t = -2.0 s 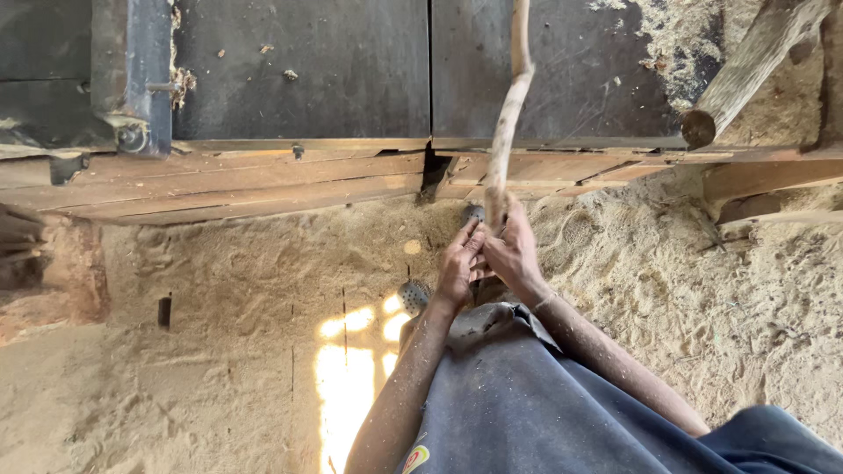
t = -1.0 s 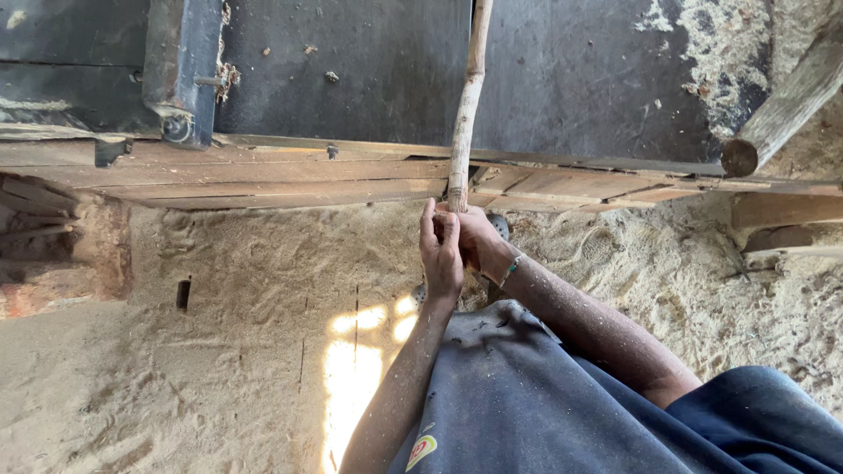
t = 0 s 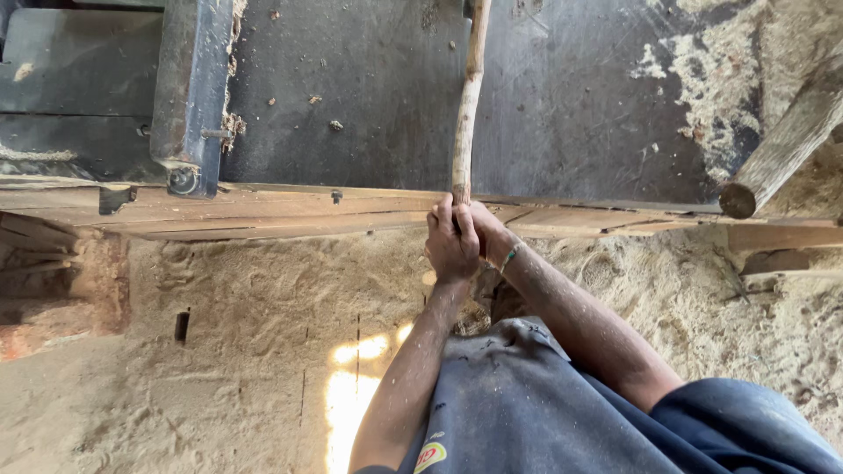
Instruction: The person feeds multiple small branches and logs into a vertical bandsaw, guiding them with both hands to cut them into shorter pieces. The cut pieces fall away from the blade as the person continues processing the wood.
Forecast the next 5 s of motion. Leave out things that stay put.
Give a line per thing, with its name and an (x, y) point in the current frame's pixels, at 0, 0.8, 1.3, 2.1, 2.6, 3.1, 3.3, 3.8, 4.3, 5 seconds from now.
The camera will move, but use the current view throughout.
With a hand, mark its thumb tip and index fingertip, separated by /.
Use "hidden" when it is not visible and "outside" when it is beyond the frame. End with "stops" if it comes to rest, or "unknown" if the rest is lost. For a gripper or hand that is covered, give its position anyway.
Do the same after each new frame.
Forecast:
thin pale branch: (469, 95) (464, 117) (461, 117) (458, 94) (440, 62) (481, 12) (481, 12) (481, 12) hidden hidden
pale knotted crooked log: (794, 134) (794, 134) (794, 134) (794, 134) (794, 134) (794, 134) (794, 134) (758, 119) (741, 139) (738, 164)
left hand: (460, 209)/(448, 194) (460, 196)/(449, 191) (464, 170)/(444, 172) (459, 137)/(446, 137) (438, 88)/(419, 84) (432, 149)/(422, 134) (426, 165)/(416, 154) (481, 234)/(479, 224) (485, 285)/(481, 272) (629, 285)/(619, 287)
right hand: (443, 205)/(441, 214) (469, 214)/(469, 191) (479, 219)/(465, 170) (468, 201)/(471, 161) (470, 204)/(463, 168) (598, 176)/(594, 159) (719, 174)/(786, 170) (712, 141)/(745, 151) (669, 172)/(699, 182) (803, 298)/outside

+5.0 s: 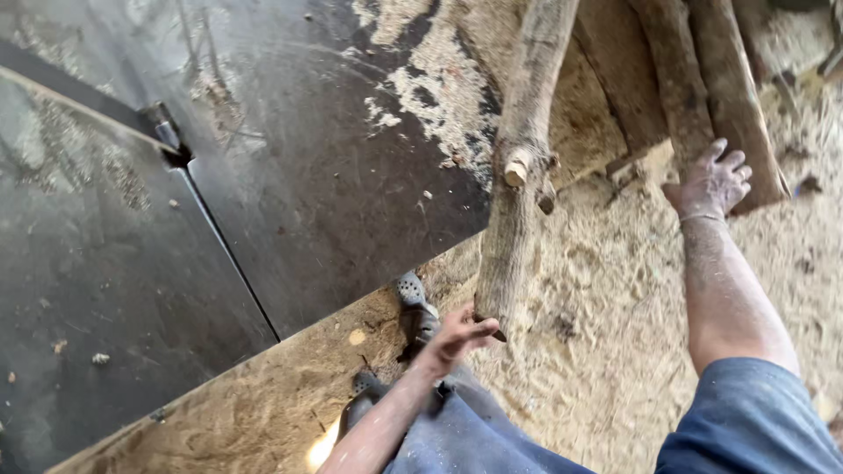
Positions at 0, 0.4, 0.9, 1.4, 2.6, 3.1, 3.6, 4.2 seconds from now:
pale knotted crooked log: (523, 158) (551, 131) (450, 224) (457, 288) (314, 336) (316, 268) (301, 230) (280, 361)
grey log with branch stub: (678, 79) (634, 80) (593, 157) (650, 183) stops
left hand: (494, 324)/(496, 307) (527, 282)/(539, 280) (634, 440)/(604, 415) (463, 324)/(441, 294) (414, 394)/(381, 356) (377, 314)/(351, 288) (346, 267)/(318, 246) (339, 418)/(325, 384)
right hand: (665, 190)/(729, 141) (610, 212)/(642, 191) (403, 389)/(421, 342) (500, 465)/(510, 425) (425, 422)/(424, 346) (383, 354)/(395, 295) (348, 294)/(361, 239) (338, 423)/(350, 354)

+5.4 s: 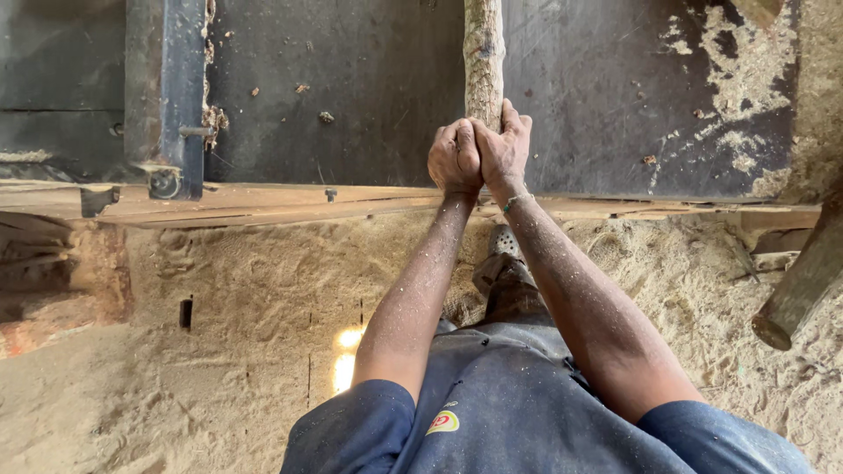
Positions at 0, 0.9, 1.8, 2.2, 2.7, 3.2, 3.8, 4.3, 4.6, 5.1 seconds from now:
pale knotted crooked log: (483, 63) (486, 4) outside hidden hidden hidden hidden hidden hidden hidden
grey log with branch stub: (810, 274) (810, 274) (810, 274) (810, 274) (810, 274) (810, 274) (810, 274) (810, 274) (810, 274) (820, 235)
curved pale branch piece: (760, 11) (760, 11) (628, 32) (503, 152) (473, 121) (475, 85) (475, 44) (481, 9) outside outside
left hand: (464, 121)/(468, 120) (452, 48)/(447, 64) (442, 134)/(428, 123) (511, 249)/(496, 217) (497, 199)/(456, 179) (511, 196)/(466, 164) (503, 105)/(494, 139) (502, 43)/(495, 78) (494, 68)/(493, 105) (510, 179)/(504, 184)
right hand: (472, 119)/(502, 98) (509, 53)/(503, 39) (609, 109)/(646, 72) (516, 310)/(536, 275) (489, 249)/(532, 218) (503, 195)/(528, 178) (476, 106)/(520, 90) (472, 57)/(516, 44) (474, 91)/(521, 65) (741, 298)/(826, 304)

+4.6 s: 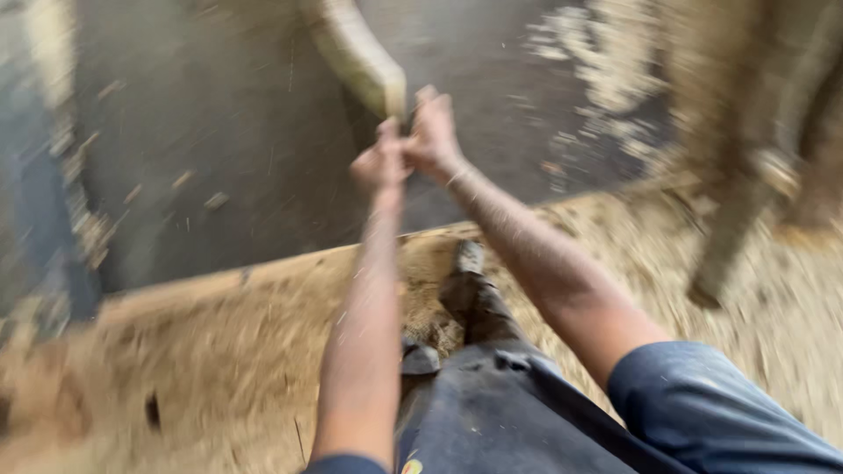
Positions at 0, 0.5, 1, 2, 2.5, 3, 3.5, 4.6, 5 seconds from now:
grey log with branch stub: (757, 171) (760, 179) (744, 172) (645, 162) (689, 191) (655, 195) stops
thick reddish-brown log: (826, 187) (826, 187) (826, 187) (816, 172) (816, 221) (561, 268) (535, 278) (459, 391) (440, 382)
curved pale branch piece: (353, 53) (363, 14) hidden hidden hidden hidden hidden hidden hidden
left hand: (391, 119)/(403, 150) (442, 218)/(438, 224) (554, 312)/(530, 290) (545, 298)/(536, 276) (678, 326)/(644, 280) (451, 346)/(444, 333) (508, 363)/(497, 357) outside/(479, 455) outside
right hand: (380, 143)/(418, 104) (687, 256)/(759, 243) (670, 245)/(683, 235) (734, 240)/(822, 216) (814, 267)/(717, 248) (475, 321)/(471, 304) (505, 384)/(537, 332) outside/(508, 446) outside/(510, 451)

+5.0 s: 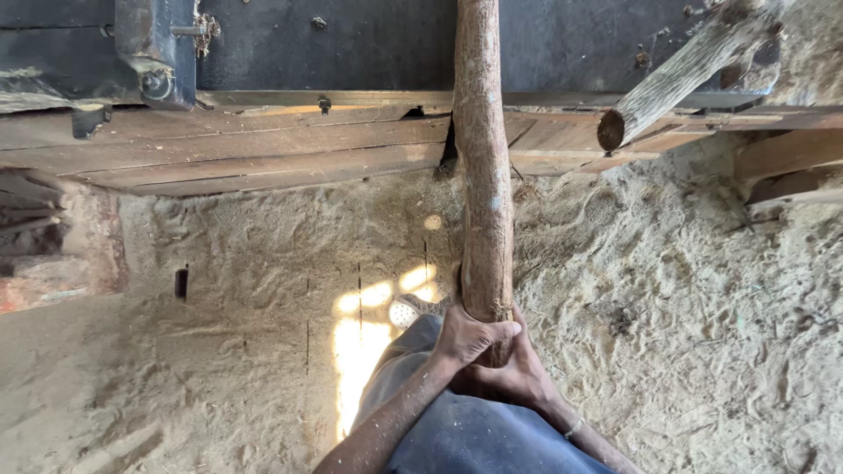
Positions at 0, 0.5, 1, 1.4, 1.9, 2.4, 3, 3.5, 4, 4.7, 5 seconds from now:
thick reddish-brown log: (485, 165) (489, 143) (495, 113) (496, 82) (502, 47) (507, 14) outside outside outside outside hidden
left hand: (512, 326)/(501, 293) (513, 297)/(507, 272) (517, 263)/(508, 248) (510, 221)/(504, 215) (508, 231)/(474, 165) (498, 171)/(484, 144) (492, 114)/(468, 96) (495, 73)/(471, 63) (489, 18)/(456, 23) (467, 60)/(449, 38) (463, 65)/(451, 43)
right hand: (477, 374)/(517, 298) (490, 311)/(501, 273) (480, 306)/(526, 239) (480, 260)/(522, 201) (484, 198)/(526, 138) (480, 134)/(539, 88) (478, 78)/(533, 35) (511, 98)/(526, 39) (508, 40)/(512, 42) outside (569, 133)/(589, 126)

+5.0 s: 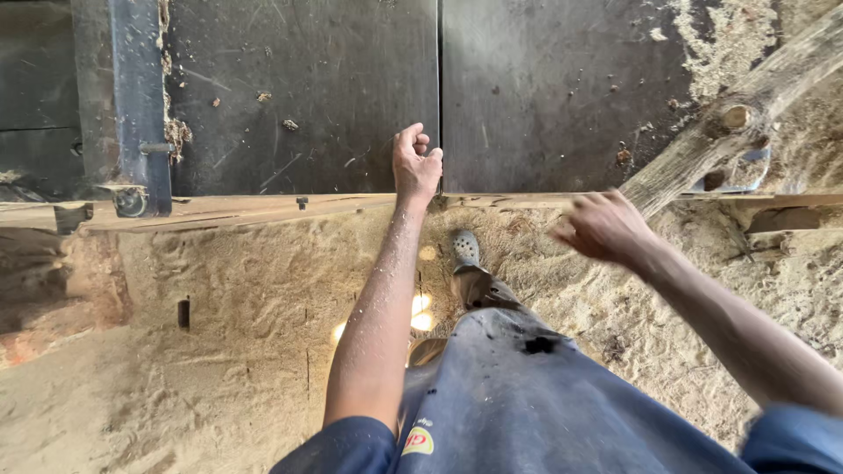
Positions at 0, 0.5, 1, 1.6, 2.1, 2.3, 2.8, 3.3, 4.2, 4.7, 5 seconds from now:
reddish half log with frayed edge: hidden hidden (657, 73) (519, 162) (421, 238) (428, 223) (434, 165) (425, 109) outside hidden hidden
reddish half log with pale cut face: hidden hidden (786, 118) (786, 118) (786, 118) (786, 118) (786, 118) (786, 118) (786, 118) (736, 118) (540, 192)
left hand: (434, 153)/(420, 127) (442, 183)/(427, 158) (485, 248)/(477, 230) (453, 287)/(440, 256) (396, 378)/(384, 354) (408, 356)/(395, 330) (431, 269)/(410, 258) (411, 193)/(409, 181) (395, 155)/(395, 156) (467, 236)/(461, 230) (471, 277)/(448, 244)
right hand: (550, 236)/(572, 222) (638, 186)/(665, 208) (648, 110)/(730, 65) (471, 246)/(514, 232) (394, 376)/(436, 329) (411, 348)/(450, 305) (446, 260)/(456, 235) (446, 176)/(443, 162) (673, 164)/(687, 144) (690, 155)/(767, 99) (470, 305)/(475, 262)

